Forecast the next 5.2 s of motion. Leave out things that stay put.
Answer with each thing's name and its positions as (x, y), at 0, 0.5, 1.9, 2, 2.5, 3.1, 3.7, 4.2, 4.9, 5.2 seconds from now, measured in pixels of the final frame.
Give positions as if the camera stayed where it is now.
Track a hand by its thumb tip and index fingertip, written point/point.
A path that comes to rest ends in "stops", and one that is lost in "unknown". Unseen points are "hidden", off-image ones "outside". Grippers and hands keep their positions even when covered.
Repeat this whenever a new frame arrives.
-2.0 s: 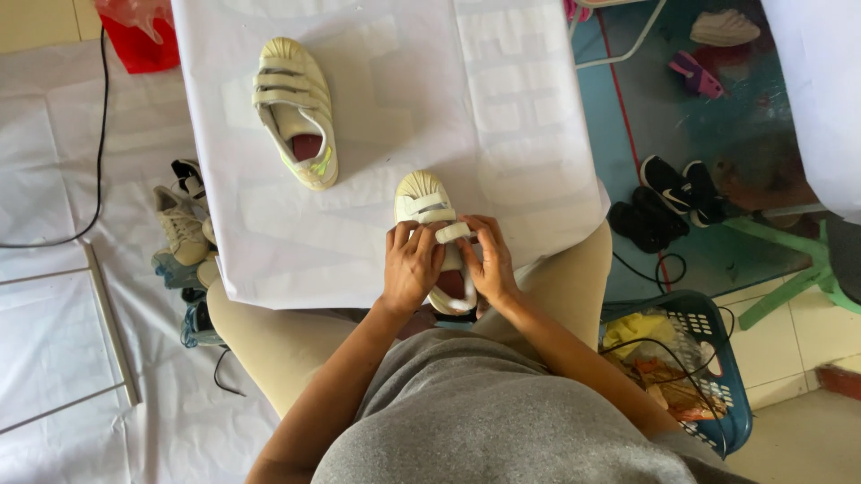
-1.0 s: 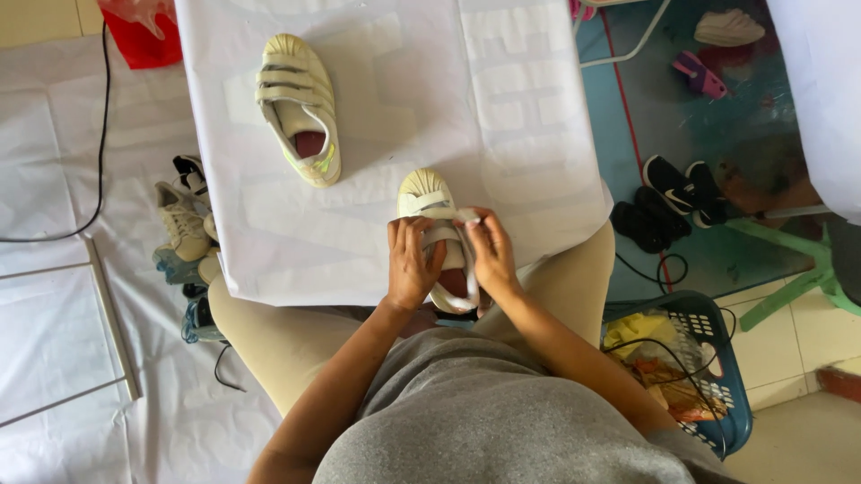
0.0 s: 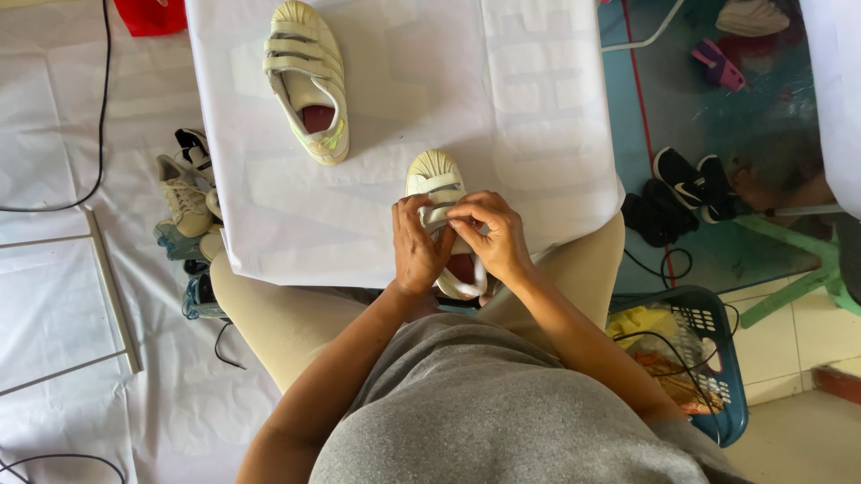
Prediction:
left hand: (448, 222)/(427, 200) (451, 222)/(441, 212) (438, 225)/(453, 199) (437, 226)/(453, 200) (443, 242)/(435, 217) (454, 257)/(447, 226) (460, 258)/(443, 232) (458, 258)/(441, 233) (461, 260)/(443, 237) (468, 238)/(451, 227)
right hand: (451, 220)/(447, 211) (451, 220)/(443, 216) (464, 221)/(451, 209) (464, 221)/(451, 208) (465, 219)/(446, 211) (451, 252)/(440, 224) (445, 242)/(440, 230) (451, 233)/(444, 226) (461, 216)/(459, 214) (466, 212)/(465, 210)

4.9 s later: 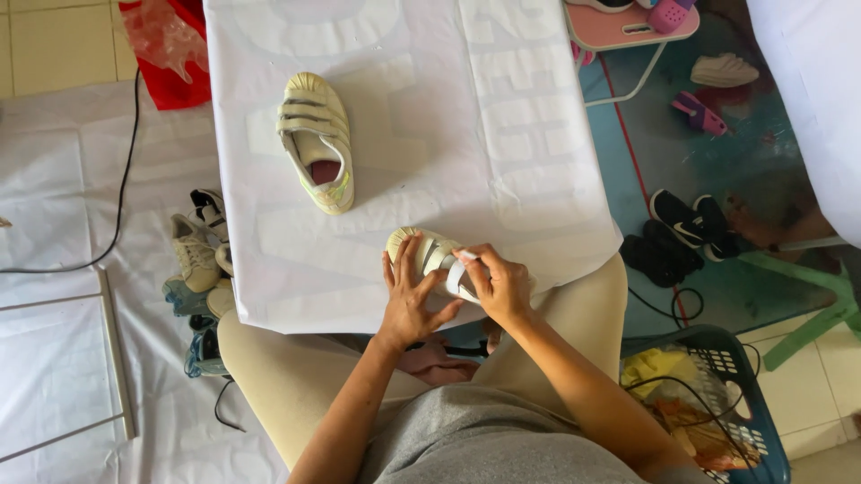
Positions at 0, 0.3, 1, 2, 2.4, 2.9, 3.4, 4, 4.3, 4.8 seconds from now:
left hand: (464, 301)/(446, 279) (471, 280)/(454, 270) (479, 265)/(460, 261) (470, 262)/(464, 259) (472, 262)/(456, 265) (473, 262)/(454, 266) (479, 261)/(457, 261) (473, 266)/(455, 267) (466, 270)/(461, 264) (464, 262)/(458, 266)
right hand: (463, 258)/(460, 255) (467, 253)/(466, 251) (474, 240)/(475, 235) (477, 252)/(477, 243) (475, 252)/(476, 240) (474, 249)/(474, 242) (487, 228)/(483, 230) (473, 247)/(470, 239) (471, 246)/(461, 237) (478, 234)/(468, 223)

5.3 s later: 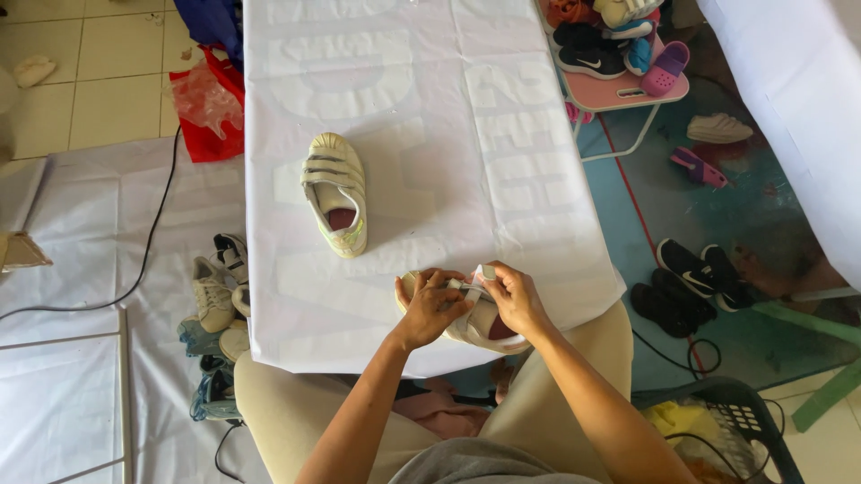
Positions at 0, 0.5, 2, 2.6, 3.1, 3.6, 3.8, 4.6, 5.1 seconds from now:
left hand: (467, 305)/(463, 310) (465, 306)/(462, 308) (463, 299)/(464, 308) (462, 302)/(461, 311) (462, 308)/(460, 314) (458, 321)/(456, 315) (459, 323)/(455, 316) (462, 323)/(458, 314) (452, 309)/(448, 299)
right hand: (482, 278)/(472, 278) (484, 284)/(470, 277) (471, 293)/(449, 282) (471, 298)/(445, 290) (465, 302)/(447, 291) (463, 300)/(449, 292) (467, 300)/(448, 292) (475, 301)/(449, 287) (468, 292)/(466, 276)

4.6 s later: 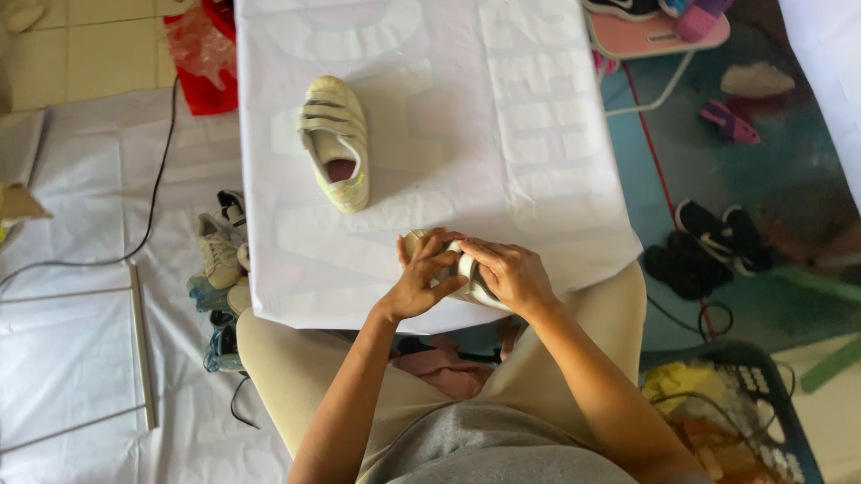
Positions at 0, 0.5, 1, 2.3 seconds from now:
cream velcro-strap sneaker: (464, 273) (469, 263) (475, 268) (443, 267)
left hand: (469, 281)/(464, 272) (459, 267)/(455, 257) (471, 254)/(471, 249) (439, 269)/(440, 217)
right hand: (483, 259)/(455, 243) (476, 250)/(475, 233) (466, 246)/(476, 226) (459, 261)/(445, 229)

